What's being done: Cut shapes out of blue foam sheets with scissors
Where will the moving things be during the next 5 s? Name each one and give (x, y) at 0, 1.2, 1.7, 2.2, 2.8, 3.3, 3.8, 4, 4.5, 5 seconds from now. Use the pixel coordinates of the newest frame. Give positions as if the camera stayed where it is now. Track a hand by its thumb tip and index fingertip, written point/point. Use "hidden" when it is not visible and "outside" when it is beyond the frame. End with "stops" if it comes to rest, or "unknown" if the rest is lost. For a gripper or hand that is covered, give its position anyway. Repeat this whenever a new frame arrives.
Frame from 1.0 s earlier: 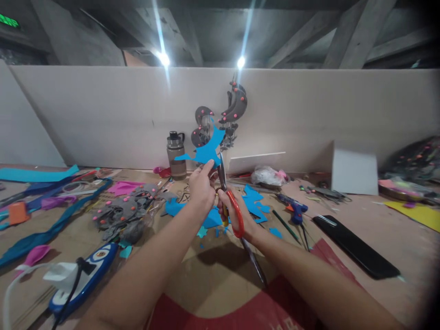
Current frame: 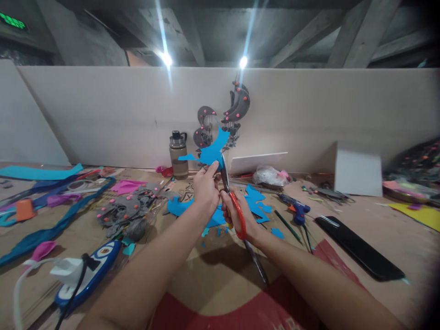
curved blue foam sheet: (213, 150) (213, 151) (214, 151) (215, 150) (221, 153) stops
right hand: (219, 193)/(223, 198) (219, 194)/(224, 199) (220, 193)/(224, 200) (220, 192)/(225, 199) (226, 186)/(228, 197) stops

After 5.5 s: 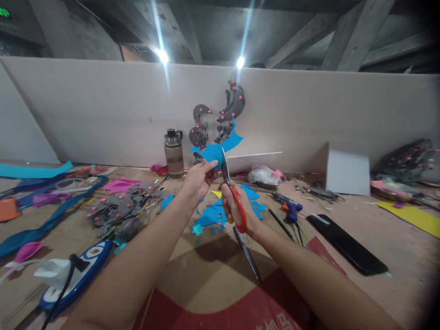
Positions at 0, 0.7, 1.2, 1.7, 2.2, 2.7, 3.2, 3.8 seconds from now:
red-handled scissors: (229, 184) (227, 185) (228, 184) (227, 185) (226, 185) (226, 185) (225, 185) (220, 188)
curved blue foam sheet: (217, 151) (216, 150) (216, 151) (215, 152) (216, 153) (218, 155) (217, 156) (215, 162)
left hand: (218, 162)/(212, 163) (215, 163)/(208, 163) (218, 164)/(211, 163) (217, 165)/(212, 164) (212, 165)/(207, 165) (215, 167)/(210, 166) (213, 167)/(207, 167) (206, 171)/(203, 169)
right hand: (222, 185)/(224, 195) (218, 187)/(221, 195) (220, 186)/(220, 192) (220, 187)/(220, 193) (219, 187)/(221, 196) (220, 186)/(222, 195) (218, 188)/(221, 196) (213, 195)/(219, 199)

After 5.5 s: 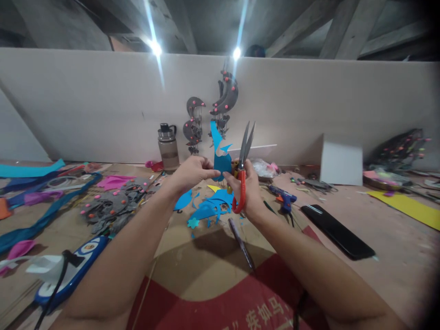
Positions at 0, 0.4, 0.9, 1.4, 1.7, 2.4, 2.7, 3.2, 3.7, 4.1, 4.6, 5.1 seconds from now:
red-handled scissors: (242, 168) (254, 166) (247, 165) (216, 179) (215, 179) (214, 180) (217, 179) (221, 175) stops
curved blue foam sheet: (221, 159) (234, 158) (229, 157) (212, 148) (203, 142) (203, 143) (207, 146) (217, 149) (221, 151) stops
left hand: (222, 174)/(212, 176) (234, 169)/(226, 172) (227, 165)/(221, 170) unknown
right hand: (223, 171)/(235, 164) (234, 166)/(243, 164) (230, 164)/(238, 163) (208, 179)/(208, 189) (207, 180)/(209, 193) (205, 181)/(208, 192) (209, 179)/(213, 192) (215, 176)/(217, 185) stops

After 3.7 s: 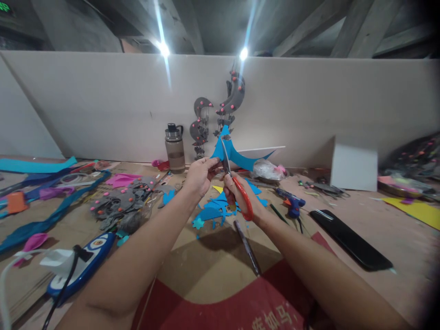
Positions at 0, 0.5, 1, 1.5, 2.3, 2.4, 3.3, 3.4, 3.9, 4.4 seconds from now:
left hand: (220, 158)/(216, 161) (220, 158)/(216, 161) (220, 158)/(216, 161) (219, 159)/(215, 160) (217, 160)/(210, 163) (217, 159)/(209, 162) (214, 164)/(208, 166) (214, 165)/(208, 167) (214, 165)/(208, 166) (216, 163)/(210, 163)

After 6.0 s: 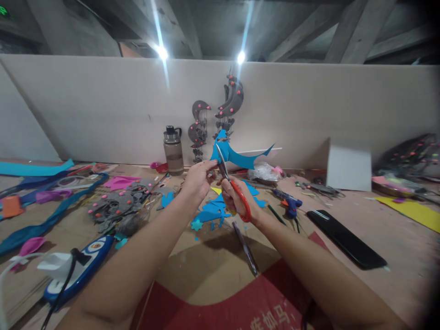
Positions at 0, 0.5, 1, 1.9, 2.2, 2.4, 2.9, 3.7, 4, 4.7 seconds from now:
red-handled scissors: (228, 178) (228, 178) (228, 178) (226, 180) (225, 182) (224, 182) (221, 186) (221, 186) (238, 171) (249, 166)
curved blue foam sheet: (228, 153) (228, 153) (228, 154) (222, 157) (220, 157) (219, 157) (212, 162) (218, 209) stops
small blue foam cutout: hidden hidden hidden hidden hidden hidden hidden (198, 173) (214, 178) (227, 175)
left hand: (218, 162)/(214, 164) (218, 162)/(214, 163) (218, 161)/(212, 162) (213, 162)/(206, 163) (212, 163)/(204, 165) (210, 164)/(203, 166) (204, 167)/(196, 167) (201, 177)/(196, 174) (214, 182)/(211, 178) (230, 180)/(227, 178)
right hand: (221, 179)/(224, 187) (222, 181)/(223, 187) (221, 180)/(222, 187) (217, 186)/(226, 193) (216, 187)/(224, 193) (215, 188)/(223, 193) (210, 191)/(220, 195) (211, 188)/(221, 195) (222, 177)/(228, 170) (231, 173)/(240, 163)

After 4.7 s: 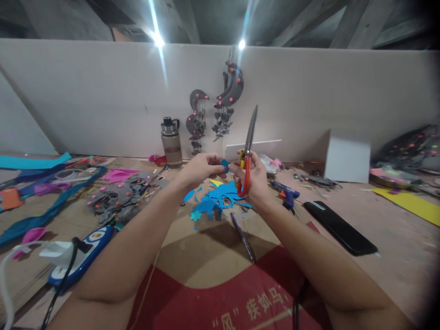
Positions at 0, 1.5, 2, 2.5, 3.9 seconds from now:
red-handled scissors: (247, 157) (226, 164) (226, 166) stops
small blue foam cutout: (225, 166) (210, 141) stops
left hand: (228, 171)/(225, 169) (210, 143)/(208, 144) (217, 145)/(210, 151) (216, 147)/(211, 151) (213, 147)/(207, 149)
right hand: (229, 164)/(239, 154) (217, 168)/(218, 169) unknown

